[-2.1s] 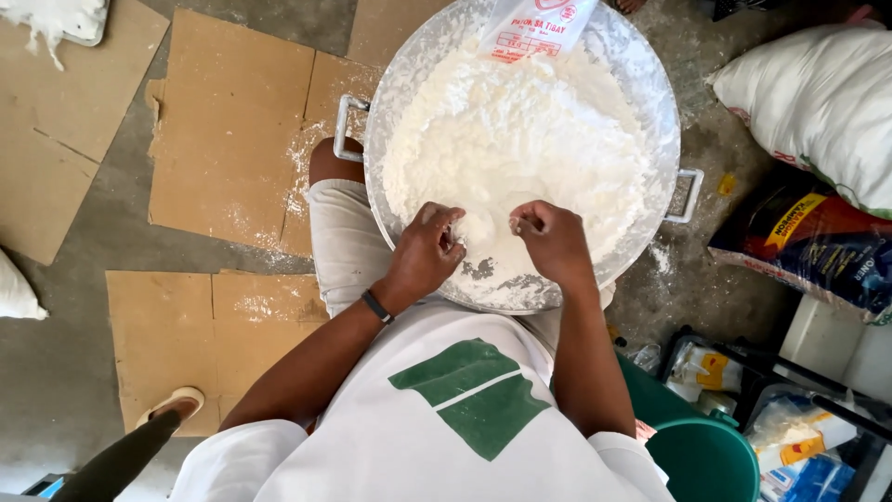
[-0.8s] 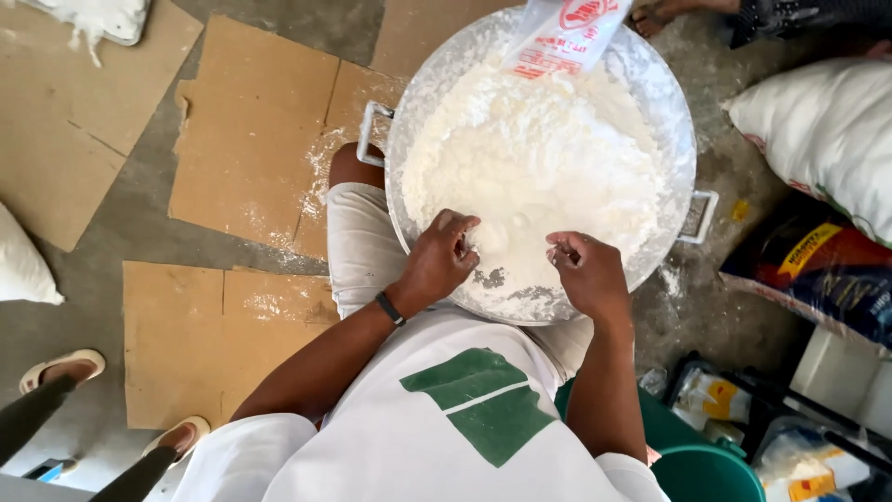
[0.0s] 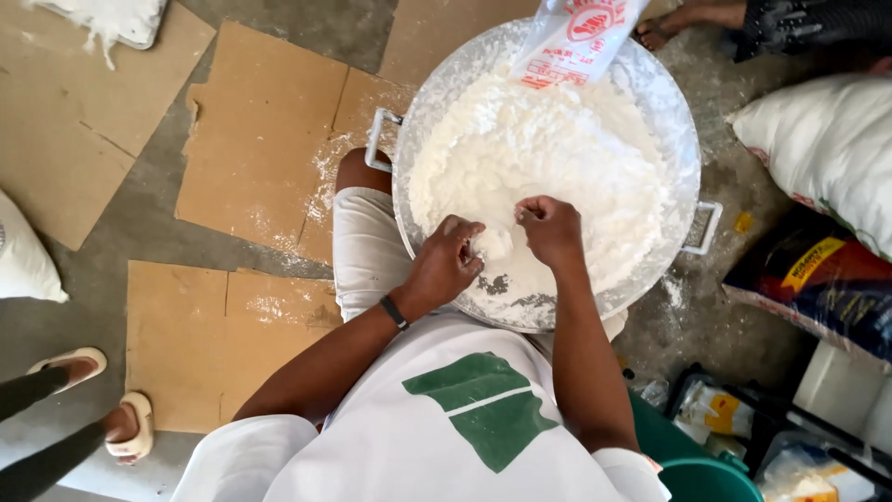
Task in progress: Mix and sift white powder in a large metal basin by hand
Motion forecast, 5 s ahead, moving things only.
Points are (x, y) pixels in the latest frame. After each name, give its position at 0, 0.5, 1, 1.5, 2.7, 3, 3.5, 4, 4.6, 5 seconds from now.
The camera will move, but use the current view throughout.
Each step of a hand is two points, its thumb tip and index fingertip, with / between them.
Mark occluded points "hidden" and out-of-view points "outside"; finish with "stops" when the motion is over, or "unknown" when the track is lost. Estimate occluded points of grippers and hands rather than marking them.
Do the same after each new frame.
small metal spoon: (513, 206) hidden hidden hidden (557, 217) (549, 218) (538, 221) (540, 217) stops
right hand: (520, 214)/(518, 212) (559, 256)/(558, 248) (537, 251)/(536, 248) (550, 261)/(555, 264) (562, 217)/(559, 218) (543, 266)/(540, 260) (542, 233)/(537, 237) (554, 260)/(547, 256) (544, 215)/(539, 219) (552, 241)/(545, 239)

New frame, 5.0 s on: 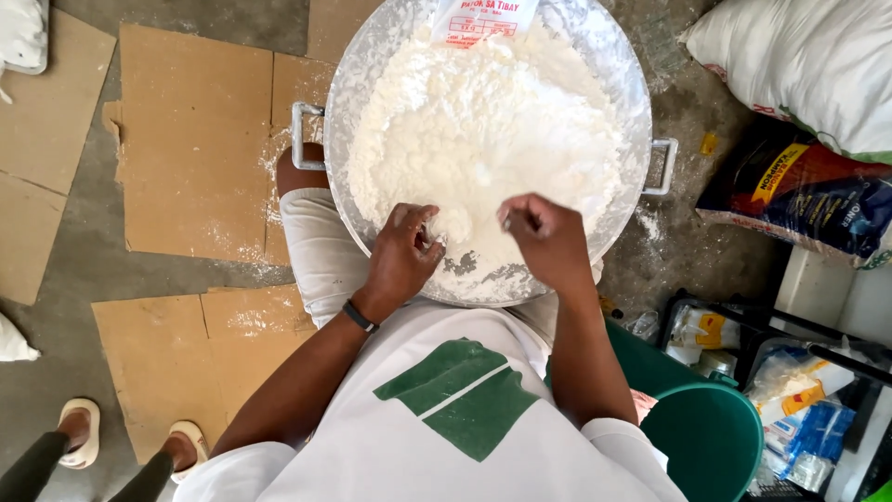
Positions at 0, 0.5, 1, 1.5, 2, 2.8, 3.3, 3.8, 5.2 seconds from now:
small metal spoon: (491, 182) (486, 182) (481, 184) (477, 186) (475, 180) (471, 170) (482, 184) (485, 191) hidden
right hand: (505, 215)/(498, 213) (488, 183)/(484, 188) (496, 232)/(489, 232) (479, 187)/(477, 192) (495, 234)/(488, 230) (474, 167)/(471, 168) (484, 189)/(481, 192) (489, 192)/(484, 195) (489, 238)/(488, 235)

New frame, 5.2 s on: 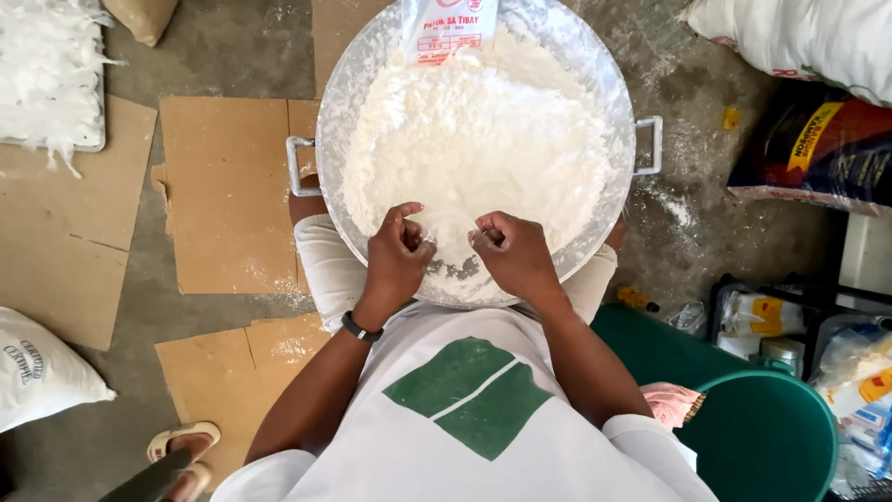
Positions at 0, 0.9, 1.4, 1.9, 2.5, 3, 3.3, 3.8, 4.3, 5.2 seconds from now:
small metal spoon: hidden (482, 216) (478, 197) (498, 185) (501, 191) (513, 186) (502, 190) (492, 201) (487, 199) (501, 190)
left hand: (427, 244)/(420, 213) (423, 227)/(423, 223) (418, 226)/(417, 228) (440, 225)/(445, 228) (446, 229)/(447, 229) (427, 219)/(430, 219) (432, 226)/(429, 214) (430, 225)/(431, 225) (435, 229)/(424, 215) (440, 261)/(443, 251)
right hand: (475, 237)/(476, 234) (480, 234)/(478, 238) (480, 222)/(481, 223) (490, 198)/(488, 229) (461, 229)/(495, 227) (470, 216)/(499, 222) (466, 221)/(496, 223) (457, 236)/(495, 235) (464, 230)/(491, 235) (472, 213)/(504, 229)

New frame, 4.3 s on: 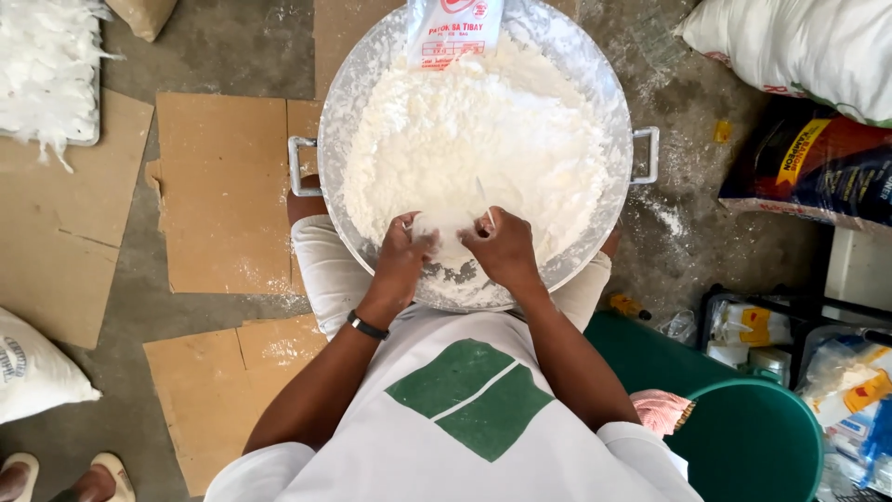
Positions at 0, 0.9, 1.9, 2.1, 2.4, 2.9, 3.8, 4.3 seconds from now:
small metal spoon: (486, 204) (500, 195) (476, 150) (467, 155) (461, 151) (441, 165) (472, 232) (468, 223)
left hand: (434, 232)/(423, 218) (438, 264)/(442, 254) (434, 256)/(433, 238) (434, 257)/(432, 238) (432, 257)/(431, 238) (431, 256)/(430, 237) (423, 254)/(426, 225) (423, 248)/(417, 225)
right hand: (463, 234)/(490, 239) (471, 217)/(502, 234) (490, 156)/(474, 163) (472, 155)/(463, 164) (458, 149)/(454, 157) (449, 156)/(451, 162) (476, 230)/(480, 232) (482, 237)/(490, 240)

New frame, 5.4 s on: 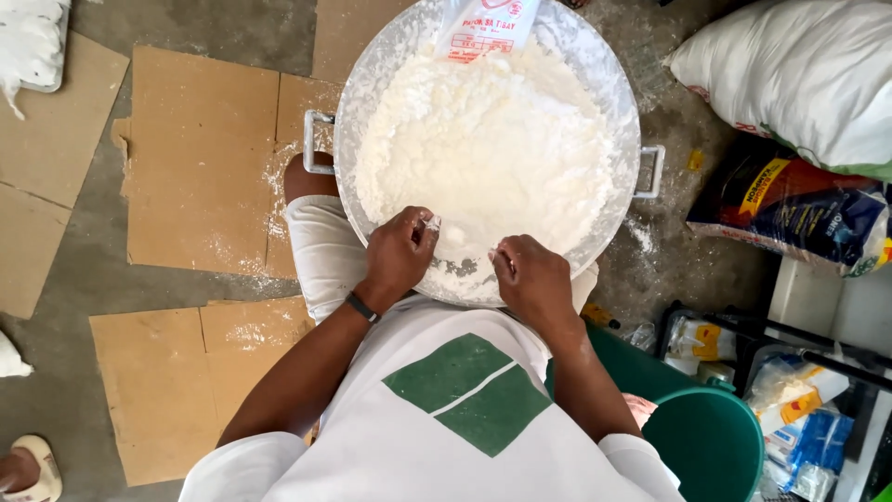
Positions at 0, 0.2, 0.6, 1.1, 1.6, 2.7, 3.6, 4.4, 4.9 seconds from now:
small metal spoon: (492, 251) (501, 226) (481, 170) (506, 216) (495, 191) (488, 230) (498, 220) (470, 150) (498, 222)
right hand: (493, 254)/(499, 258) (501, 232)/(507, 239) (481, 166)/(482, 169) (507, 217)/(511, 225) (501, 203)/(504, 206) (497, 248)/(505, 250) (498, 225)/(502, 232) (469, 150)/(470, 155) (509, 239)/(514, 239)

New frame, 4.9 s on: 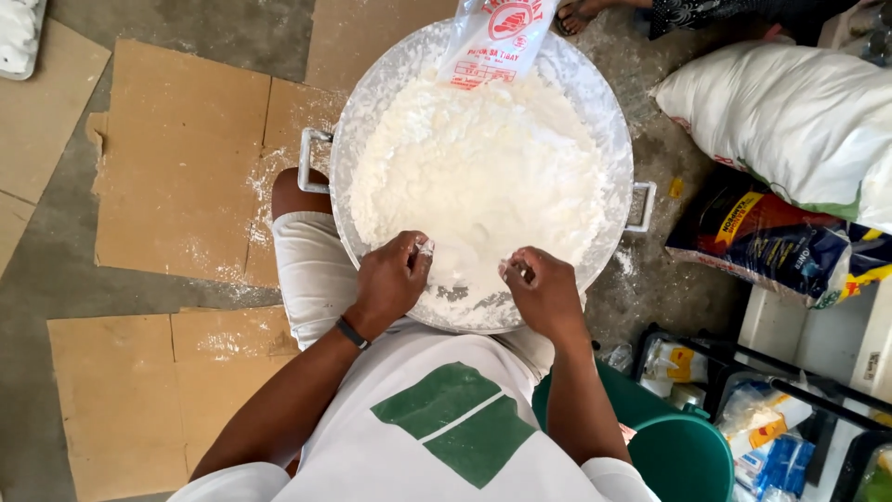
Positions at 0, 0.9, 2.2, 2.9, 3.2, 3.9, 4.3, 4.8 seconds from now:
small metal spoon: (495, 251) (497, 244) (508, 232) (478, 203) (483, 178) (502, 235) (504, 265) (547, 260)
right hand: (505, 268)/(509, 269) (495, 248)/(497, 253) (511, 245)/(512, 250) (483, 206)/(485, 211) (484, 179)/(486, 185) (508, 254)/(513, 253) (506, 276)/(504, 275) (545, 271)/(540, 267)

